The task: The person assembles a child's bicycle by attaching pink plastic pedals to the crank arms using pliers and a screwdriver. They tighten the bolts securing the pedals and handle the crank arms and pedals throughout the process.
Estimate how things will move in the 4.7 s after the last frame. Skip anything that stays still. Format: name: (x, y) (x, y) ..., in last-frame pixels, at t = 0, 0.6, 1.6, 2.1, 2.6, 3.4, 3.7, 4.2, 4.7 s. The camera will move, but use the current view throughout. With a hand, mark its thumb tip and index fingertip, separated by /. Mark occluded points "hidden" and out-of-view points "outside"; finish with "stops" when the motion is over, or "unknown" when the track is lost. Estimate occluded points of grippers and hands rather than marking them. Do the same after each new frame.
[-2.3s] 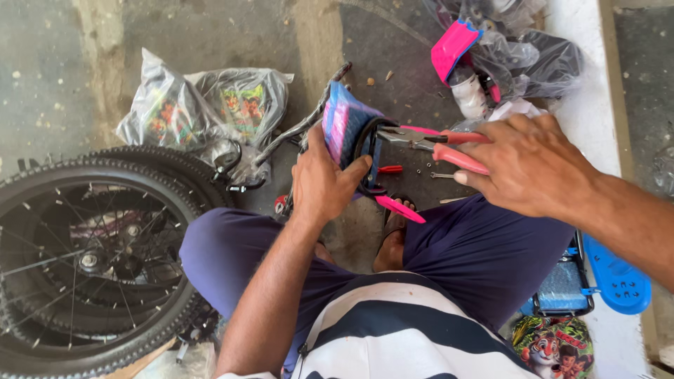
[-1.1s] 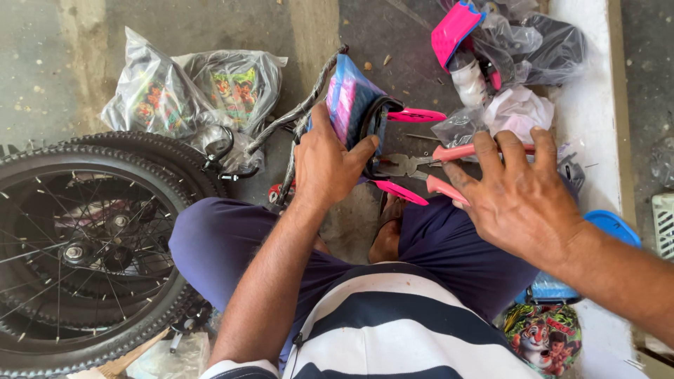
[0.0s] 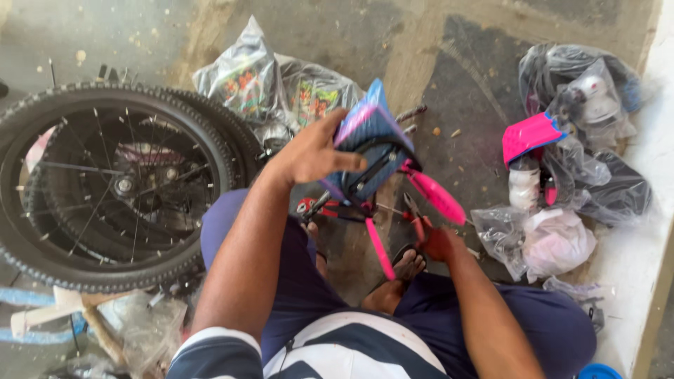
pliers with pink-red handles: (417, 221) hidden (455, 234) (455, 234) (455, 234) (411, 222) (495, 260) (481, 223) (450, 228)
blue padded bicycle carrier assembly with pink footrests: (369, 149) (399, 157) (410, 155) (409, 155) (382, 153) (368, 149) (376, 163) (409, 202) (406, 199)
left hand: (362, 167)/(354, 117) (391, 174)/(376, 126) (412, 176)/(380, 144) (414, 175)/(381, 138) (385, 160)/(350, 117) (370, 161)/(345, 94) (368, 180)/(357, 106) (391, 219)/(418, 151) (398, 214)/(415, 147)
right hand: (416, 243)/(417, 218) (397, 208)/(400, 207) (405, 191)/(410, 200) (407, 194)/(415, 201) (502, 181)/(496, 186) (415, 237)/(424, 235) (510, 298)/(503, 297) (471, 256)/(472, 244) (456, 253)/(458, 241)

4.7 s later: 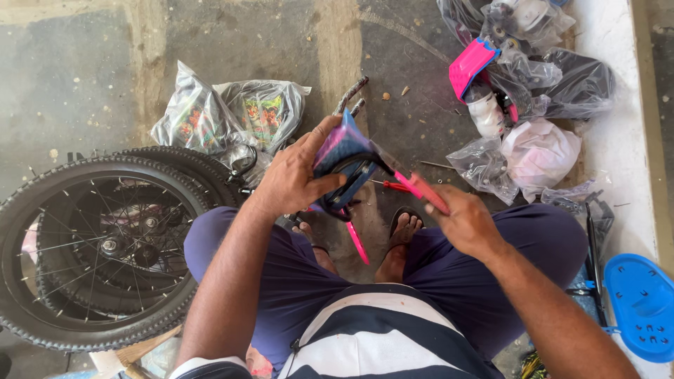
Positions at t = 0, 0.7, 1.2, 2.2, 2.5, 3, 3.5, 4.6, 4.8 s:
pliers with pink-red handles: (411, 181) (425, 189) (391, 181) (400, 205) (392, 185) (402, 193) (385, 182) (398, 192) (393, 187)
blue padded bicycle carrier assembly with pink footrests: (345, 166) (336, 158) stops
left hand: (343, 184)/(335, 116) (352, 145)/(334, 103) stops
right hand: (429, 203)/(429, 192) (462, 227)/(435, 196) (435, 204)/(415, 167) (427, 242)/(425, 221) (433, 205)/(411, 170) (441, 228)/(448, 206) (438, 203)/(422, 164) (433, 236)/(450, 205) (448, 216)/(449, 187)

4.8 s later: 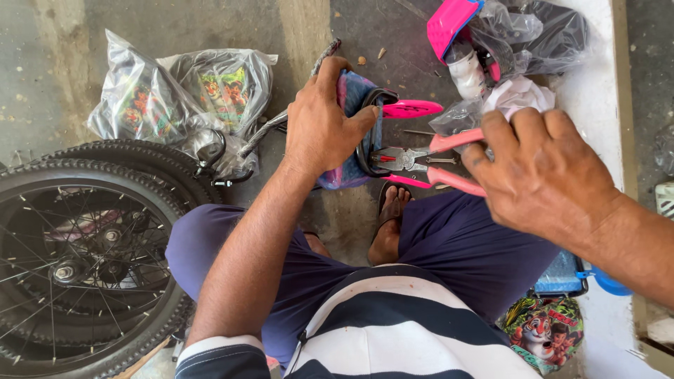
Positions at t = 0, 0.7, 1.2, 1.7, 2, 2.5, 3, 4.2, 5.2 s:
pliers with pink-red handles: (434, 159) (434, 165) (436, 160) (438, 166) (434, 162) (433, 161) (437, 156) (446, 127) (448, 120)
left hand: (371, 111)/(344, 66) (374, 112)/(348, 68) (374, 113)/(348, 70) (374, 114)/(347, 70) (372, 111)/(343, 67) (372, 111)/(345, 68) (373, 110)/(345, 67) (375, 126)/(354, 79) (377, 123)/(354, 75)
right hand: (488, 182)/(488, 152) (486, 194)/(483, 156) (479, 186)/(483, 150) (482, 202)/(486, 168) (497, 175)/(501, 158) (495, 177)/(462, 123) (491, 174)/(481, 138) (490, 157)/(488, 123) (491, 136)/(499, 99)

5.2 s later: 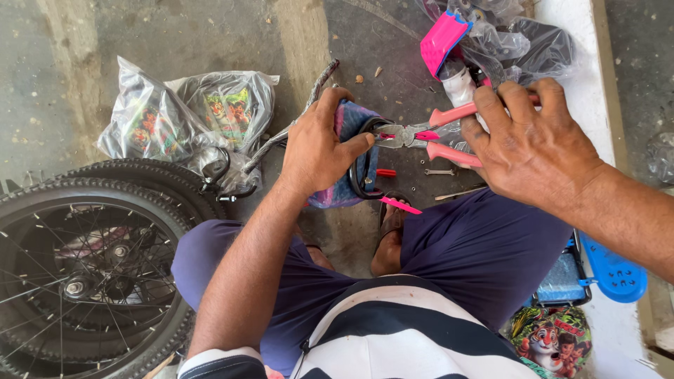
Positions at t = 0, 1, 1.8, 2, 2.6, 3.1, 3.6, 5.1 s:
right hand: (475, 149)/(480, 115) (458, 179)/(472, 137) (470, 175)/(478, 135) (459, 181)/(467, 144) (453, 186)/(460, 143) (475, 171)/(482, 140) (474, 158)/(470, 118) (470, 162)/(478, 124)

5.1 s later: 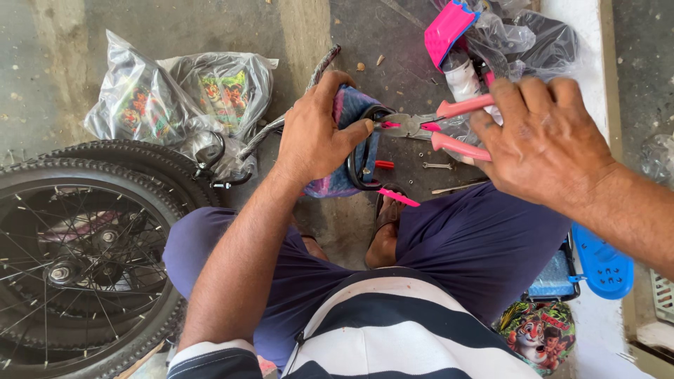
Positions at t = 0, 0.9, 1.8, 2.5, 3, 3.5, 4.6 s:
pliers with pink-red handles: (438, 125) (433, 134) (434, 123) (445, 114) (436, 126) (414, 130) (435, 128)
blue padded bicycle carrier assembly with pink footrests: (352, 142) (350, 142) (350, 139) (349, 137) (348, 140) (337, 144) (333, 135)
left hand: (368, 126)/(348, 81) (368, 127)/(348, 83) (367, 122)/(347, 77) (366, 121)/(343, 77) (369, 124)/(348, 77) (359, 120)/(326, 70) (349, 114)/(312, 72)
right hand: (478, 155)/(490, 116) (469, 174)/(481, 134) (483, 156)/(484, 124) (491, 127)/(465, 101) (491, 152)/(484, 129) (458, 147)/(449, 149) (448, 162)/(431, 143)

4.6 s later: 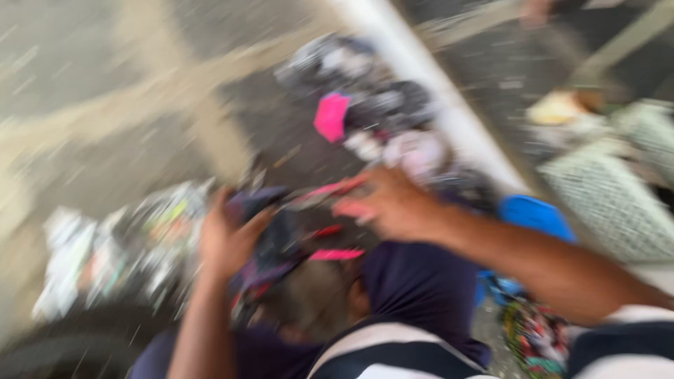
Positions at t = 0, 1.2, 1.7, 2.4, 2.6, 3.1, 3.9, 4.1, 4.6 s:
left hand: (269, 213)/(232, 192) (282, 216)/(254, 190) (281, 217)/(253, 191) (281, 215)/(252, 189) (280, 214)/(252, 187) (280, 214)/(252, 188) (277, 216)/(250, 191) (276, 216)/(250, 190) (273, 215)/(244, 189)
right hand: (360, 219)/(340, 210) (375, 215)/(373, 201) (361, 196)/(352, 174) (367, 191)/(363, 174) (385, 216)/(372, 196) (383, 213)/(374, 197) (381, 206)/(374, 192) (373, 209)/(365, 192) (362, 196)/(355, 179)

